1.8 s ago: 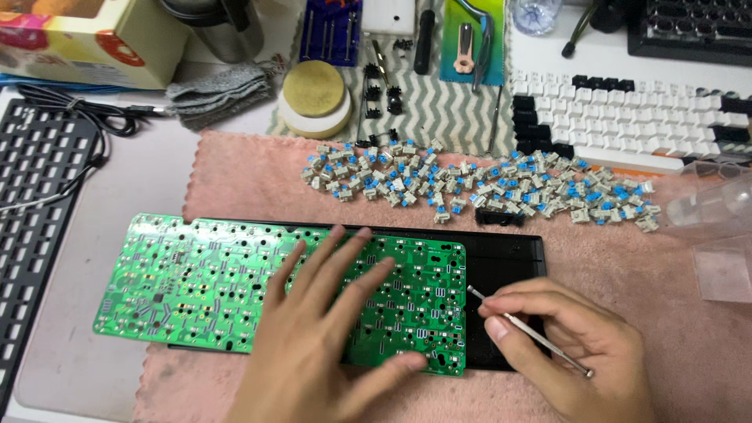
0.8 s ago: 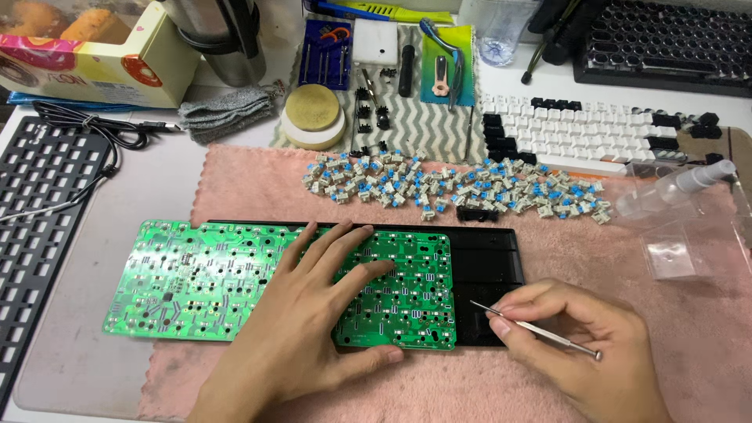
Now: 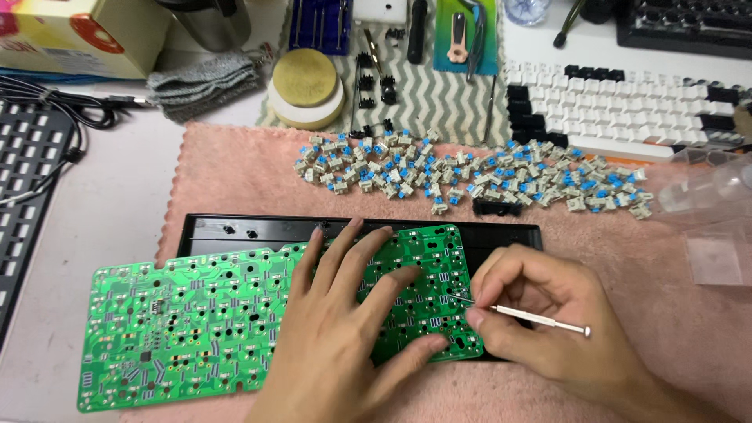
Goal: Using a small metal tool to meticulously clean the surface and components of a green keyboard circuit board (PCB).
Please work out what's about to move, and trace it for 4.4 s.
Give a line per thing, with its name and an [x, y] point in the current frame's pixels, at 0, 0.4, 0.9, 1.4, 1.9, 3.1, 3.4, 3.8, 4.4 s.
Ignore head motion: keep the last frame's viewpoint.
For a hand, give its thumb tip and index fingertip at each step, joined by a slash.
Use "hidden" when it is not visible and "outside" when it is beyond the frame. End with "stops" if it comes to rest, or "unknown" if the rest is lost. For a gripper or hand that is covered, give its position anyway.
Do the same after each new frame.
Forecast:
green keyboard circuit board: [282, 320] [284, 303] [281, 293] [284, 288] [286, 285] [293, 283] [291, 284] [291, 291] [290, 294]
small metal screwdriver: [523, 315] [511, 301] [491, 312] [490, 317] stops
left hand: [446, 341]/[418, 273] [446, 331]/[419, 257] [445, 317]/[417, 257] [442, 316]/[419, 255] [441, 309]/[419, 255] [440, 307]/[419, 257] [442, 309]/[419, 255] [442, 317]/[419, 257] [443, 319]/[420, 258]
right hand: [469, 318]/[486, 312] [457, 300]/[496, 300] [444, 307]/[498, 310] stops

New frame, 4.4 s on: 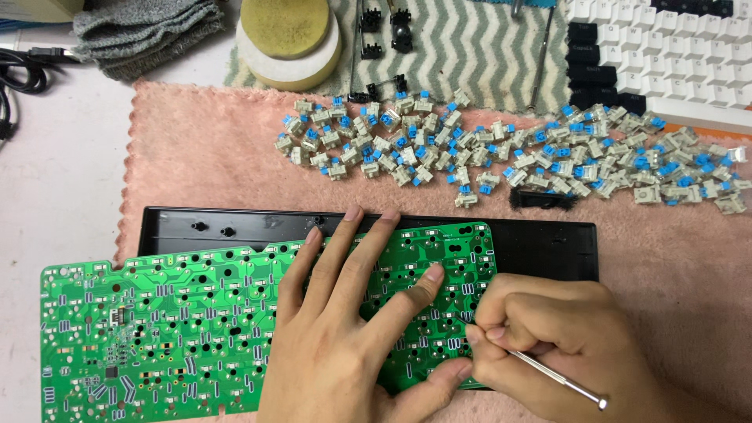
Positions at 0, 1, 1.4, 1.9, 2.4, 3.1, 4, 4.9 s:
green keyboard circuit board: [270, 325] [265, 329] [245, 360] [222, 324] [219, 286] [226, 262] [241, 256] [240, 260]
small metal screwdriver: [532, 363] [597, 396] outside [539, 421] [468, 367] [465, 378] stops
left hand: [469, 360]/[440, 275] outside/[460, 337] outside/[394, 330] [415, 419]/[361, 293] [386, 393]/[346, 272] [386, 373]/[345, 258] [398, 369]/[356, 264] [398, 369]/[356, 264]
right hand: [463, 339]/[539, 355] [533, 383]/[552, 384] [507, 417]/[523, 422] [476, 406]/[493, 412] [410, 354]/[429, 364] [420, 350]/[425, 372] [420, 358]/[445, 374] [409, 341]/[447, 380]

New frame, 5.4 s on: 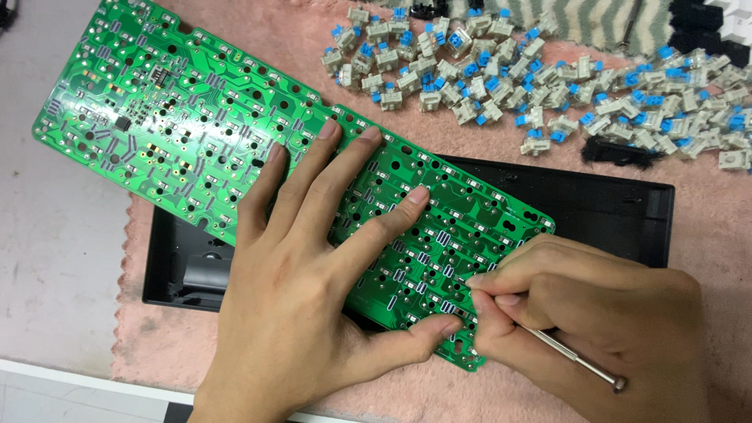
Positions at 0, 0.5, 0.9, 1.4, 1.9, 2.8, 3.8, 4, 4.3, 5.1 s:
small metal screwdriver: [541, 335] [544, 338] [547, 341] [667, 308] [575, 361] [542, 351] [542, 347] [542, 345] [540, 348] [561, 364]
left hand: [462, 321]/[427, 203] [467, 328]/[429, 208] [466, 330]/[432, 207] [474, 331]/[428, 199] [481, 323]/[437, 191] [480, 309]/[436, 189] [481, 302]/[437, 186] [481, 303]/[437, 185] [481, 303]/[437, 189] [481, 318]/[439, 195]
right hand: [473, 299]/[537, 336] [479, 302]/[556, 341] [481, 304]/[538, 343] [581, 273]/[620, 278] [486, 327]/[538, 350] [480, 294]/[552, 354] [483, 295]/[546, 356] [479, 294]/[535, 346] [484, 296]/[551, 361] [482, 310]/[574, 377]

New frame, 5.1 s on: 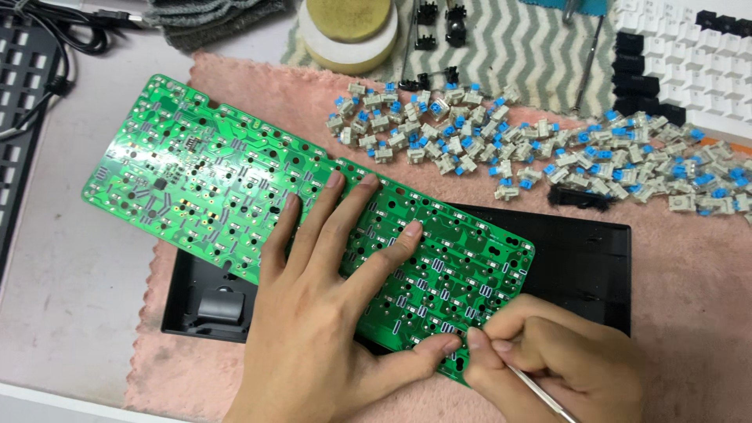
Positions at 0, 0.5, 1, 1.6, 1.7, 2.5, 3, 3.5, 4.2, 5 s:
green keyboard circuit board: [305, 231] [308, 225] [308, 221] [311, 220] [311, 221] [323, 221] [318, 221] [309, 228] stops
small metal screwdriver: [528, 381] [516, 371] [517, 367] [517, 370] [518, 370] [524, 376] stops
right hand: [463, 335]/[538, 391] [458, 329]/[528, 373] [465, 328]/[534, 367] [467, 324]/[538, 370] [465, 325]/[532, 366] [460, 326]/[532, 371] [457, 326]/[528, 374] [465, 336]/[531, 383] [459, 337]/[526, 386] [462, 337]/[523, 384]

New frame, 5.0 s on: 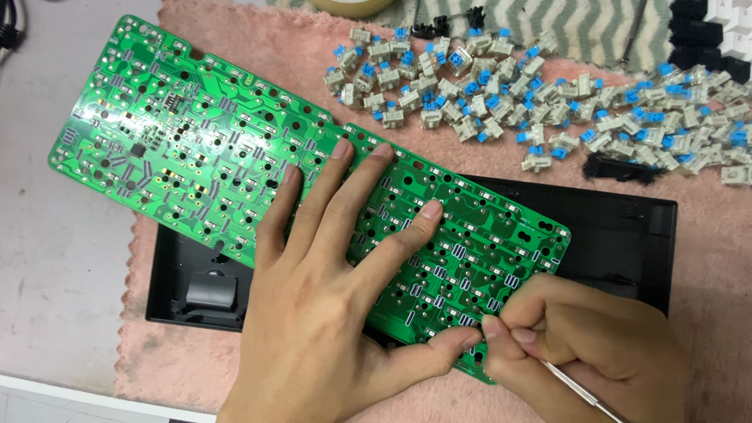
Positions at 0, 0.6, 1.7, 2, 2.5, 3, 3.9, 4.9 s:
green keyboard circuit board: [309, 201] [309, 201] [305, 214] [305, 224] [310, 235] [334, 278] outside [564, 284]
small metal screwdriver: [557, 372] [562, 373] [638, 339] [703, 344] outside outside outside outside
left hand: [485, 333]/[440, 218] [484, 334]/[441, 217] [510, 324]/[433, 185] [419, 348]/[446, 190] [355, 340]/[443, 195] outside/[510, 291] [444, 300]/[447, 135] [227, 246]/[300, 183]
right hand: [484, 325]/[557, 382] [481, 329]/[553, 376] [566, 312]/[593, 304] [613, 301]/[656, 305] [693, 314]/[744, 315] outside outside/[725, 224] outside

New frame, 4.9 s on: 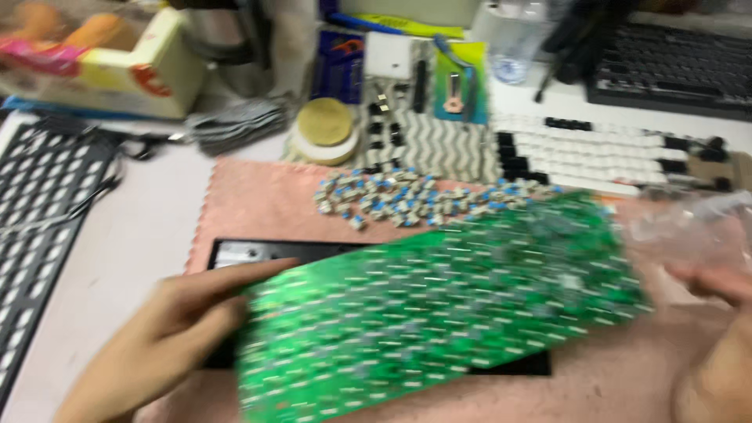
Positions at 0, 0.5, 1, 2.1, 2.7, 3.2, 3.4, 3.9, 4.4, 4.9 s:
green keyboard circuit board: [447, 305] [410, 244] [381, 194] [479, 293] [437, 284] [415, 286] [412, 286] [409, 286] [432, 285] [416, 279]
small metal screwdriver: [599, 331] [606, 340] [654, 364] [571, 351] [463, 342] [406, 345] [403, 350] [425, 328] [446, 325] [386, 343]
black keyboard bottom case: [376, 307] [379, 310] [408, 320] [441, 322] [431, 315] stops
right hand: [750, 320]/[692, 298] [588, 304]/[552, 268] [628, 323]/[588, 281] [561, 358]/[569, 334] [432, 346]/[447, 340] [374, 345]/[393, 345] [375, 339]/[393, 353] [399, 324]/[431, 335] [405, 322]/[417, 317] [359, 328]/[388, 345]

